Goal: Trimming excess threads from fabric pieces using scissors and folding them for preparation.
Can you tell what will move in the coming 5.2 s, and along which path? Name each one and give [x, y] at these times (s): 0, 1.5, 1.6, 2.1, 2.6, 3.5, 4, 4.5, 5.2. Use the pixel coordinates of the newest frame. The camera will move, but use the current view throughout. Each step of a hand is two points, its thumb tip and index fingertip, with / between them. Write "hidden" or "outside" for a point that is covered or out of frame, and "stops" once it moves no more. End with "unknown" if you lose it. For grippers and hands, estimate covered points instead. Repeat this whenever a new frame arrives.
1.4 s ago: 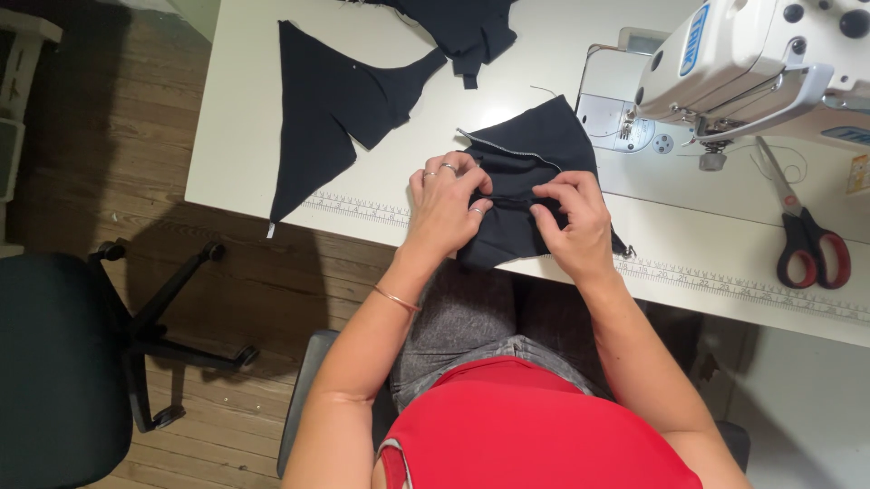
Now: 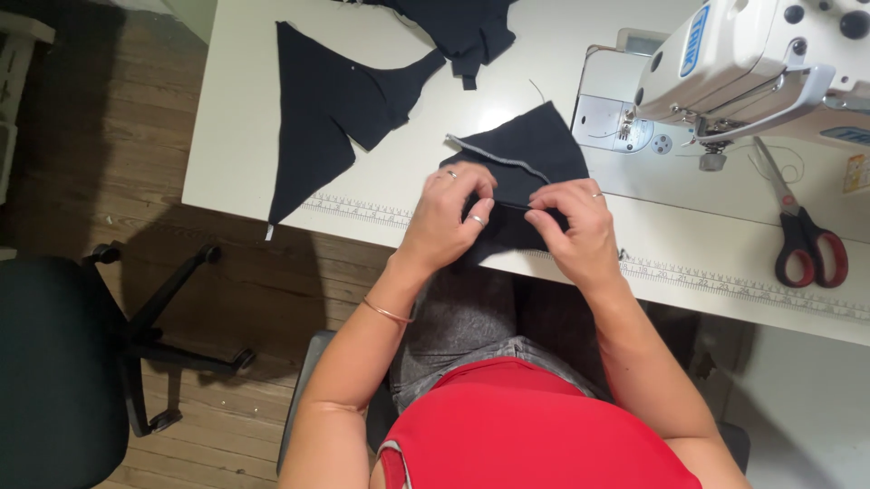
black fabric piece: [519, 177] [526, 219] [527, 219] [528, 220] [524, 209] [556, 230] [572, 230] [533, 201] [523, 159]
left hand: [494, 201]/[487, 199] [522, 202]/[515, 171] [522, 199]/[517, 169] [524, 196]/[528, 187] [494, 182]/[514, 181] [626, 158]/[628, 154] [612, 149]/[623, 142] [600, 204]/[630, 159] [596, 164]/[639, 127]
right hand: [526, 209]/[532, 209] [530, 199]/[533, 194] [532, 200]/[535, 195] [534, 199]/[539, 194] [542, 217]/[559, 189] [588, 224]/[591, 218] [594, 229]/[626, 170] [586, 232]/[646, 163] outside

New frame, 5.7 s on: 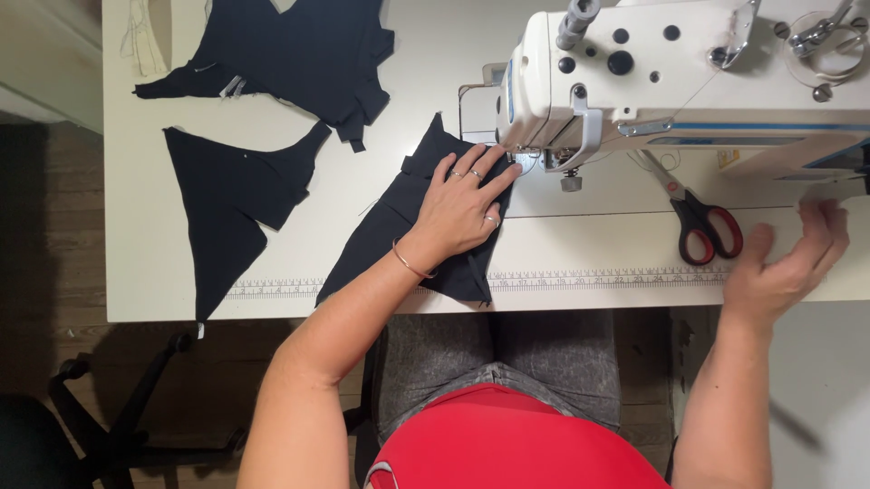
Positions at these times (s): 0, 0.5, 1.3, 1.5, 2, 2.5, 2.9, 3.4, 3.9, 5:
black fabric piece: [421, 217] [419, 222] [424, 216] [423, 214] [425, 197] [421, 178] [423, 167] [412, 152] [403, 161] [425, 244]
scissors with red and black handles: [689, 206] [689, 206] [689, 206] [689, 206] [689, 206] [689, 206] [689, 206] [689, 206] [692, 210] [617, 244]
left hand: [493, 205]/[519, 168] [499, 212]/[521, 170] [502, 215]/[505, 190] [503, 212]/[499, 187] [503, 196]/[496, 170] [503, 177]/[496, 150] [500, 162]/[497, 126] [482, 137]/[500, 103] [443, 140]/[446, 97] [432, 232]/[394, 180]
right hand: [770, 225]/[803, 206] [756, 225]/[824, 205] [511, 247]/[501, 225] [512, 248]/[504, 234] [504, 237]/[506, 221] [507, 214]/[509, 202] [508, 205]/[507, 193] [445, 280]/[447, 227] [691, 255]/[725, 218] [631, 272]/[625, 241]

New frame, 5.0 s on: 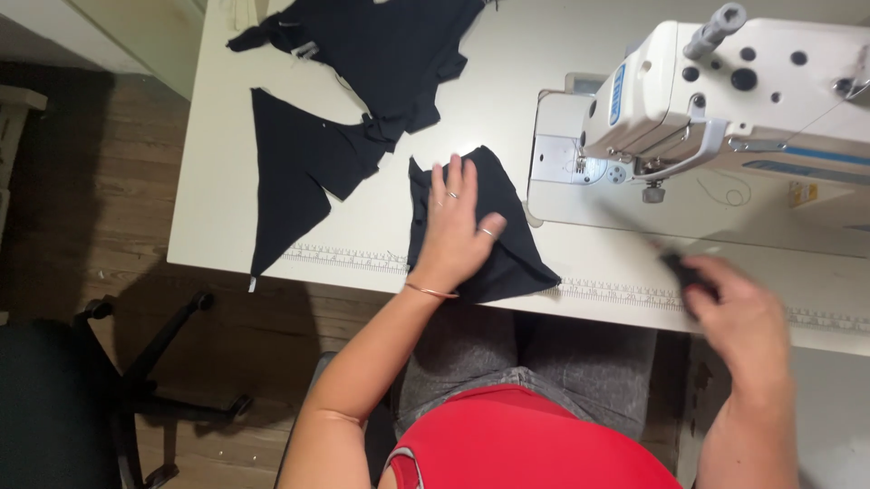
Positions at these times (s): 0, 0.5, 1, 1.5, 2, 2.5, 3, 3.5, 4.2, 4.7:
black fabric piece: [489, 231] [469, 235] [463, 206] [473, 220] [484, 238] [476, 235] [467, 221] [457, 249] [436, 241] [487, 227]
scissors with red and black handles: [676, 264] [697, 240] stops
left hand: [500, 220]/[470, 165] [497, 199]/[502, 139] [458, 230]/[463, 221] [433, 269]/[437, 235] [484, 208]/[471, 162] [481, 210]/[463, 147] [444, 185]/[443, 137] [383, 192]/[396, 201] [348, 260]/[365, 252] [417, 234]/[417, 232]
right hand: [690, 291]/[688, 260] [487, 273]/[509, 212] [470, 231]/[475, 206] [592, 202]/[603, 197] [499, 197]/[503, 165] [487, 177]/[481, 147] [504, 159]/[516, 153] [488, 319]/[481, 309] [466, 260]/[456, 256] [516, 187]/[453, 202]

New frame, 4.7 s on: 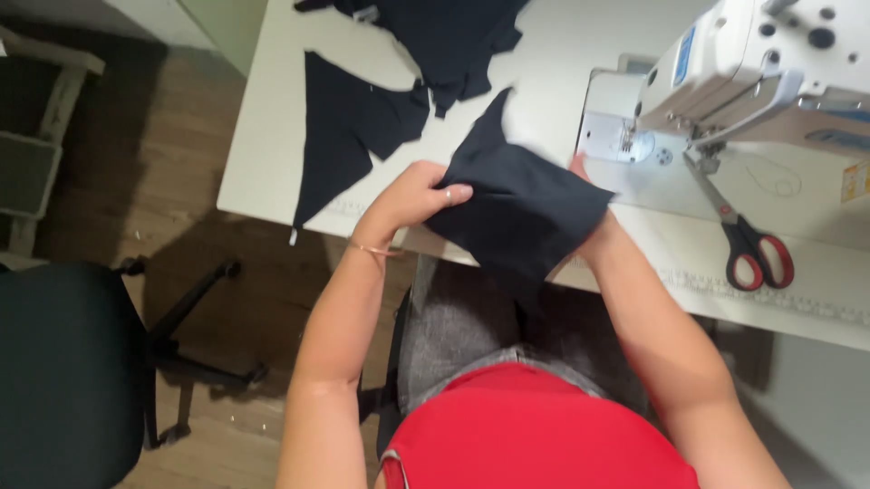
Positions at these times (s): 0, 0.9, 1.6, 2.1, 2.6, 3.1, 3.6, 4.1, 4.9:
black fabric piece: [523, 204] [505, 201] [484, 210] [454, 39] stops
black fabric piece: [348, 122] [348, 122] [348, 122] [348, 122] [522, 208] [550, 191] [533, 187] [521, 206] [521, 210]
left hand: [461, 195]/[460, 195] [450, 197]/[450, 175] [389, 236]/[396, 214] [316, 8]/outside [531, 251]/[554, 216] [496, 131]/[516, 131] [509, 218]/[500, 208] [495, 202]/[491, 201] [506, 182]/[501, 183]
right hand: [568, 150]/[500, 166] [589, 153]/[581, 157] [580, 171]/[580, 166] outside [648, 224]/[619, 215] [665, 211]/[634, 203] [537, 186]/[540, 178] [517, 171]/[519, 172] [514, 177]/[511, 177]

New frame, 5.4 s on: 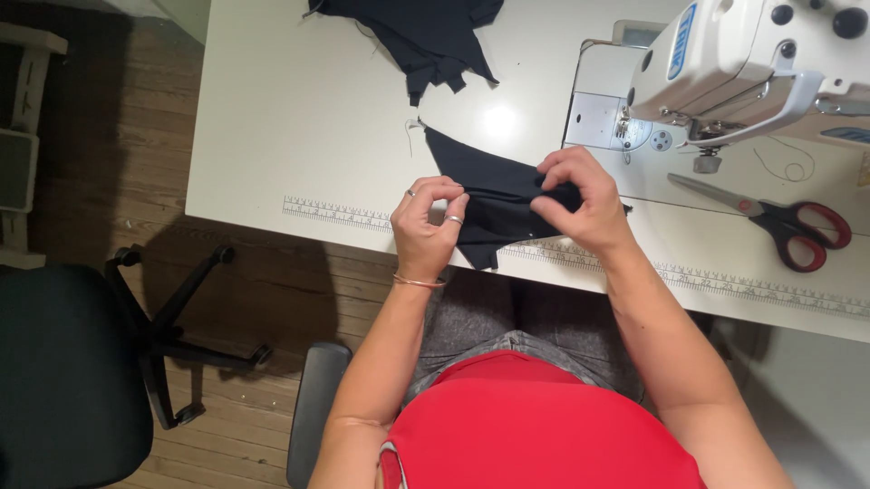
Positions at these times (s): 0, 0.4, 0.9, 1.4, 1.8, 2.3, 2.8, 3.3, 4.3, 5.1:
black fabric piece: [498, 197] [496, 198] [503, 208] [518, 243] [524, 239] [515, 244] [495, 234] [460, 257] [532, 218] [565, 185]
left hand: [464, 193]/[461, 195] [470, 192]/[465, 195] [464, 202]/[456, 207] [478, 231]/[464, 233] [487, 224]/[469, 231] [457, 222]/[435, 207] [451, 210]/[421, 201] [438, 202]/[418, 190] [599, 161]/[597, 149] [516, 158]/[509, 152]
right hand: [532, 200]/[547, 188] [530, 200]/[539, 191] [540, 206]/[555, 211] [559, 234]/[528, 241] [578, 228]/[541, 242] [557, 235]/[524, 217] [533, 225]/[490, 226] [479, 251]/[459, 241] [580, 220]/[578, 194] [613, 191]/[621, 184]

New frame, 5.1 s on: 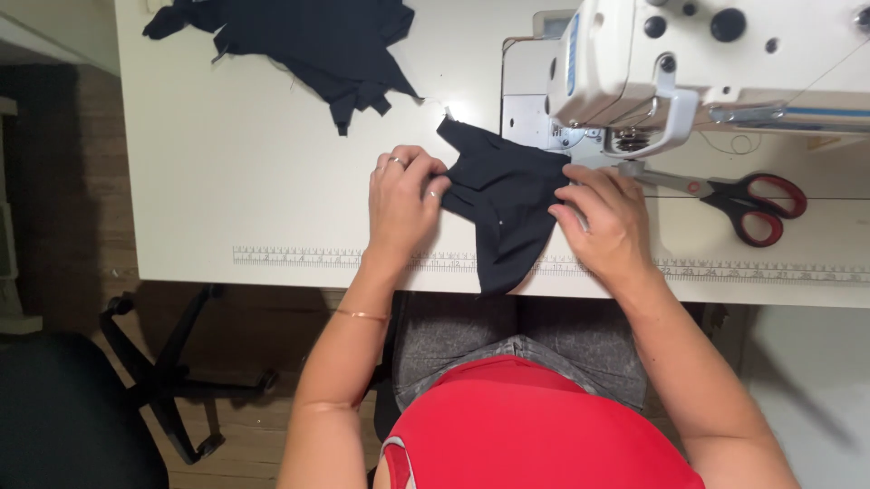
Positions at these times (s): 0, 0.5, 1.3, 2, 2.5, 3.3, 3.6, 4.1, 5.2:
black fabric piece: [506, 197] [533, 194] [527, 211] [522, 202] [512, 202] [518, 203] [489, 217] [473, 226] [417, 217]
left hand: [449, 181]/[440, 175] [587, 294]/[628, 293] [472, 231]/[471, 223] [508, 201]/[498, 199] [486, 188]/[490, 184] [506, 170]/[518, 190] [480, 174]/[488, 197] [432, 198]/[459, 150] [331, 194]/[386, 141]
right hand: [551, 201]/[559, 192] [579, 198]/[584, 175] [556, 198]/[561, 172] [562, 198]/[560, 199] [558, 202]/[552, 195] [562, 212]/[566, 173] [538, 222]/[547, 168] [490, 237]/[494, 213] [503, 292]/[460, 189]

